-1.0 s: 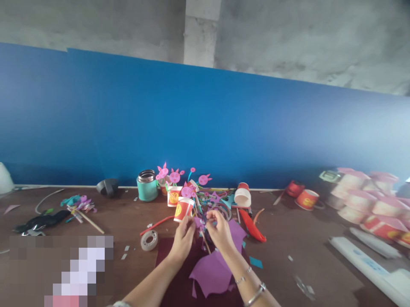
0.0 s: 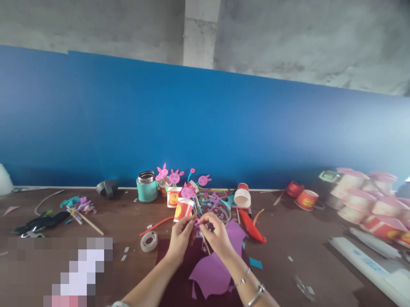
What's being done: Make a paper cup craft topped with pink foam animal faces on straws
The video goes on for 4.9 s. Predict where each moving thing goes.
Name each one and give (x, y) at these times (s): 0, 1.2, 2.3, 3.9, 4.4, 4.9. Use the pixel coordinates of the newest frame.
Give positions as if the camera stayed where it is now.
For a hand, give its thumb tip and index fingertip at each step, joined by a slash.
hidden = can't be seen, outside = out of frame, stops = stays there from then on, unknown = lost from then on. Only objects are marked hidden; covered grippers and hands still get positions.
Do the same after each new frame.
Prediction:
red paper cup with pink foam animal face: (183, 210) (183, 211) (199, 222) (198, 220) (204, 213) (201, 223)
left hand: (194, 220)/(196, 219) (185, 217)/(174, 206) (198, 232)/(195, 208) (197, 230)/(191, 207) (195, 221)/(189, 205) (185, 208)/(183, 212)
right hand: (203, 224)/(200, 224) (203, 222)/(203, 224) (202, 196)/(199, 196) (204, 197)/(204, 187) (200, 214)/(205, 205) (196, 227)/(203, 206)

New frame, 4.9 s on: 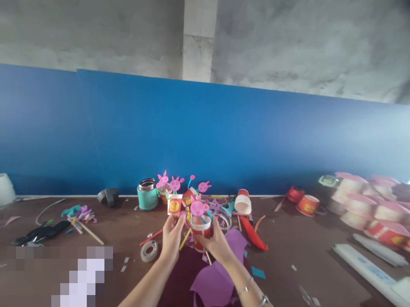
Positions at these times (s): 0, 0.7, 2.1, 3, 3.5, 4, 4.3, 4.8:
red paper cup with pink foam animal face: (201, 231) (198, 235) (196, 238) (198, 237) (198, 237) (198, 236) (200, 232) (203, 228)
left hand: (185, 215)/(184, 220) (187, 214)/(188, 212) (187, 216)/(181, 206) (190, 215)/(190, 215) (189, 215)/(189, 213) (187, 213)/(187, 212) (186, 213)/(187, 209) (189, 218)/(191, 217)
right hand: (196, 235)/(203, 213) (194, 241)/(200, 213) (192, 244)/(198, 216) (194, 240)/(200, 216) (193, 240)/(199, 217) (196, 238)/(199, 217) (196, 236)/(201, 214) (200, 229)/(205, 215)

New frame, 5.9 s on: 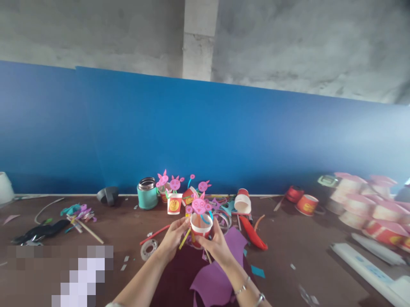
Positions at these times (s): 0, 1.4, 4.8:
red paper cup with pink foam animal face: (201, 229) (201, 228) (158, 210)
small pink foam cutout: hidden (184, 207) (138, 209)
left hand: (192, 220)/(197, 221) (191, 217)/(191, 217) (163, 214)/(153, 207)

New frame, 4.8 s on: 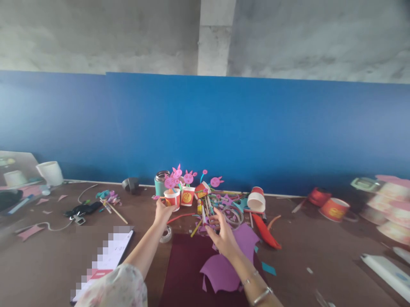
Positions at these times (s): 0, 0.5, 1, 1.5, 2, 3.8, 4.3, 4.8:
plain red paper cup: hidden hidden hidden hidden hidden (214, 221) (193, 217) (191, 214)
right hand: (209, 226)/(213, 208) (210, 226)/(213, 208) (232, 214)/(232, 209) (242, 212)/(241, 210) (231, 225)/(226, 228) (224, 209)/(226, 218) (216, 233)/(213, 231) (218, 227)/(216, 229)

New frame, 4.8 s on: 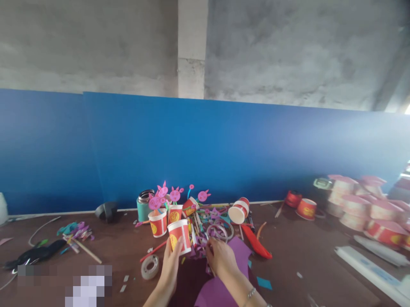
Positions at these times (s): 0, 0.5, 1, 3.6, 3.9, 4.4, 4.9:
black-handled scissors: hidden hidden (212, 247) (210, 260) stops
left hand: (182, 237)/(179, 229) (181, 237)/(183, 233) (183, 238)/(180, 230) (184, 240)/(181, 232) (185, 241)/(181, 234) (185, 243)/(186, 234) (185, 242)/(186, 233)
right hand: (210, 246)/(207, 249) (220, 244)/(216, 245) (222, 251)/(214, 243) (201, 249)/(192, 243) (202, 249)/(192, 243) (202, 247)/(198, 263) (199, 248)/(196, 265)

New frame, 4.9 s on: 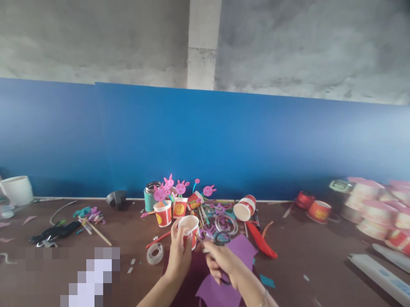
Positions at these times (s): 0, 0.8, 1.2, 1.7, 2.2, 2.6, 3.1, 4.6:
plain red paper cup: (189, 233) (189, 232) (189, 233) (189, 232) (190, 229) (192, 227) (195, 225) (191, 226)
right hand: (203, 241)/(199, 257) (202, 245)/(199, 251) (204, 243)/(197, 256) (201, 242)/(195, 254) (204, 242)/(203, 254) (204, 236)/(200, 246) (207, 238)/(205, 246) (205, 237)/(203, 241)

